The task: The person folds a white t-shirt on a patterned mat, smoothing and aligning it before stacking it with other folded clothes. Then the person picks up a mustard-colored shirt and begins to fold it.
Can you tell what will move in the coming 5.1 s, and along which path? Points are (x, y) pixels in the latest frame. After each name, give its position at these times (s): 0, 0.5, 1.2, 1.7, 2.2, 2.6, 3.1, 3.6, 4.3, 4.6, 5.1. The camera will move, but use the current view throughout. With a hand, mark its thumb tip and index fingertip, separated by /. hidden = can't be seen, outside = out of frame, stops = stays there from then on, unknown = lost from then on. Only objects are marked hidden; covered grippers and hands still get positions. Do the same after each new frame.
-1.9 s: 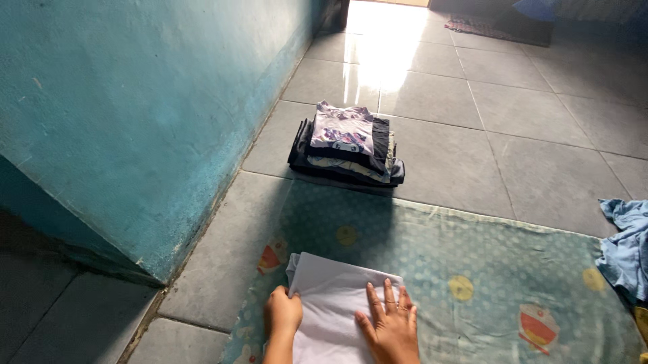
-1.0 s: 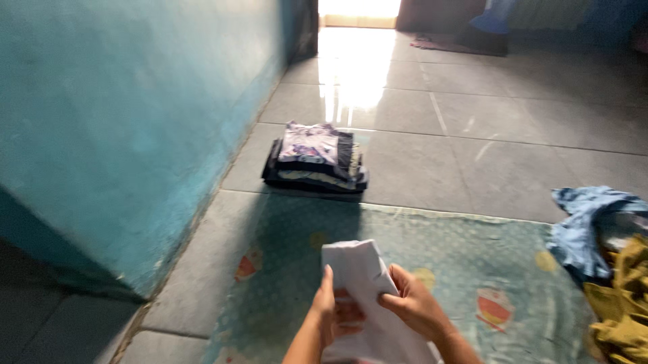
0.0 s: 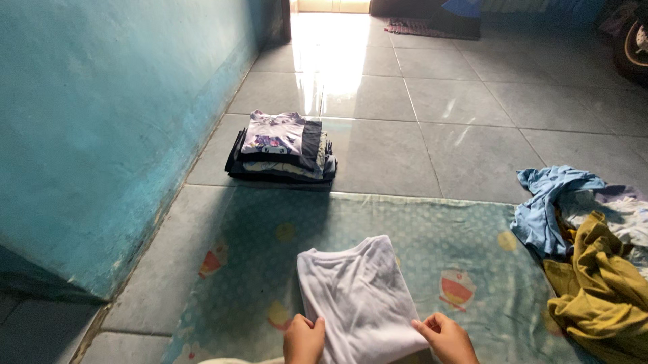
white t-shirt: (357, 301) (359, 312) (360, 265) (341, 268) (341, 265) (345, 262) (340, 261) (340, 264) (339, 263) (342, 256) (343, 256)
left hand: (322, 319)/(310, 327) (313, 357)/outside (317, 253)/(306, 235) (288, 299)/(275, 289) (298, 298)/(291, 299) (301, 304)/(291, 301) (297, 283)/(296, 273) (345, 302)/(316, 263) (329, 290)/(326, 270) (344, 287)/(305, 253) (332, 278)/(302, 251)
right hand: (416, 323)/(427, 328) (422, 337)/(426, 332) (398, 262)/(395, 261) (385, 306)/(390, 294) (307, 243)/(309, 230) (301, 250)/(305, 224) (312, 270)/(315, 245) (372, 277)/(384, 254) (344, 249)/(348, 226) (313, 250)/(311, 229) (325, 245)/(330, 224)

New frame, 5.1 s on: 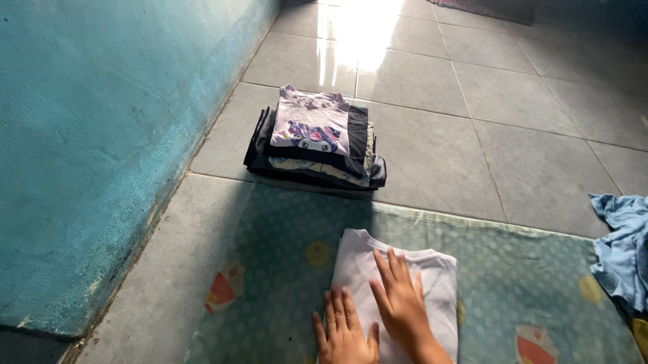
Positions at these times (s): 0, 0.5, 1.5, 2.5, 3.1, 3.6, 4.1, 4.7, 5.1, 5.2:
white t-shirt: (395, 301) (382, 303) (376, 304) (372, 296) (382, 295) (370, 288) (380, 292) (374, 173) (333, 97) (322, 127)
left hand: (376, 325)/(340, 286) (319, 323)/(306, 314) (294, 349)/(292, 345) (346, 328)/(316, 303) (372, 266)/(353, 238) (336, 311)/(309, 288) (341, 292)/(339, 298) (316, 145)/(324, 150) (271, 109)/(274, 84) (270, 137)/(274, 120)
right hand: (373, 285)/(378, 255) (395, 340)/(411, 307) outside/(357, 344) (401, 324)/(424, 303) (415, 279)/(434, 257) (409, 311)/(423, 296) (463, 329)/(453, 312) (448, 186)/(432, 167) (374, 123)/(375, 92) (361, 148)/(370, 122)

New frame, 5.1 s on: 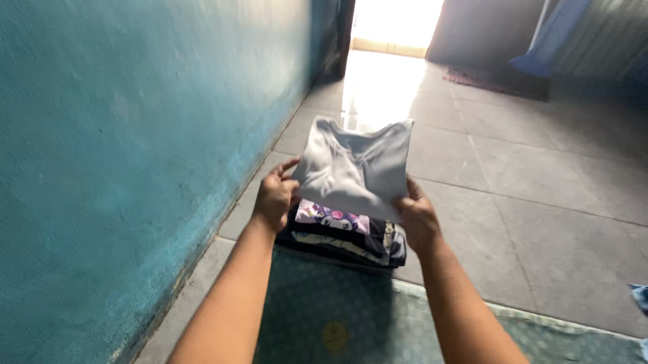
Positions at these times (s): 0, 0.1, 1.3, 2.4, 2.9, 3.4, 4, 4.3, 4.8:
white t-shirt: (354, 168) (343, 193) (328, 190) stops
left hand: (298, 186)/(301, 163) (295, 208)/(299, 191) (312, 258)/(284, 240) outside outside outside outside outside outside
right hand: (394, 202)/(395, 171) (381, 222)/(390, 195) (373, 307)/(380, 256) outside outside unknown

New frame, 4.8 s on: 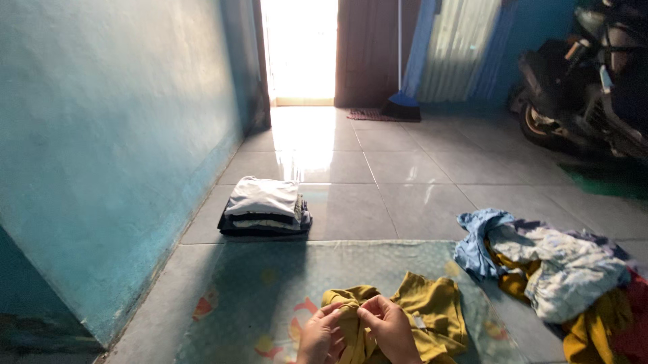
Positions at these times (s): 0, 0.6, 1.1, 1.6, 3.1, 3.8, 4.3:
mustard-colored shirt: (390, 318) (355, 300) (373, 319) (375, 328) (350, 337) (367, 320) (362, 339)
left hand: (338, 310)/(341, 304) (233, 267)/(237, 256) (336, 319)/(336, 317) (362, 324)/(358, 327) (350, 339)/(342, 328) (296, 290)/(297, 294) (330, 326)/(323, 322)
right hand: (360, 310)/(363, 311) (470, 273)/(467, 274) (412, 313)/(414, 311) (378, 338)/(387, 333) (359, 334)/(363, 322) (435, 299)/(438, 303) (410, 314)/(409, 313)

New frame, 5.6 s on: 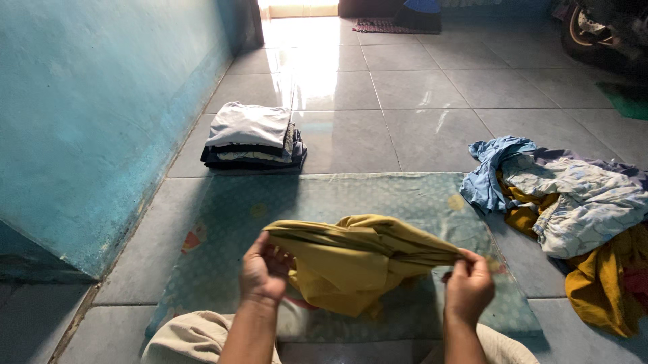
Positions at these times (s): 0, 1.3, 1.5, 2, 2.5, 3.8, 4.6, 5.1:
mustard-colored shirt: (354, 261) (358, 275) (358, 274) (354, 275) (350, 279) (351, 275) (350, 268) (348, 266)
left hand: (262, 233)/(271, 233) (357, 296)/(342, 281) (353, 286)/(347, 289) (320, 218)/(328, 220) (293, 246)/(281, 240) (357, 293)/(341, 266) (331, 262)/(333, 274) (366, 286)/(344, 273)
right hand: (462, 260)/(460, 254) (374, 302)/(387, 268) (375, 295)/(382, 253) (373, 270)/(382, 272) (371, 273)/(371, 280) (399, 252)/(389, 250) (346, 289)/(353, 274) (389, 260)/(380, 253)

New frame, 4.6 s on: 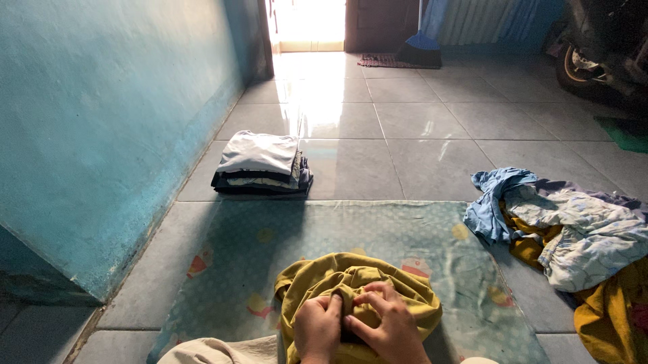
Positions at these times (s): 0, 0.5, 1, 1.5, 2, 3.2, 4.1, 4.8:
mustard-colored shirt: (356, 298) (354, 295) (355, 297) (354, 305) (357, 306) (367, 304) (364, 306) (355, 265)
left hand: (337, 292)/(339, 303) (372, 317)/(350, 303) (356, 301)/(350, 306) (324, 265)/(333, 273) (323, 268)/(333, 272) (332, 318)/(331, 326) (346, 325)/(331, 308) (269, 222)/(280, 233)
right hand: (352, 320)/(360, 304) (396, 290)/(387, 283) (381, 298)/(386, 290) (365, 309)/(372, 307) (418, 279)/(409, 278) (487, 288)/(483, 291) (383, 342)/(389, 327) (449, 216)/(443, 208)

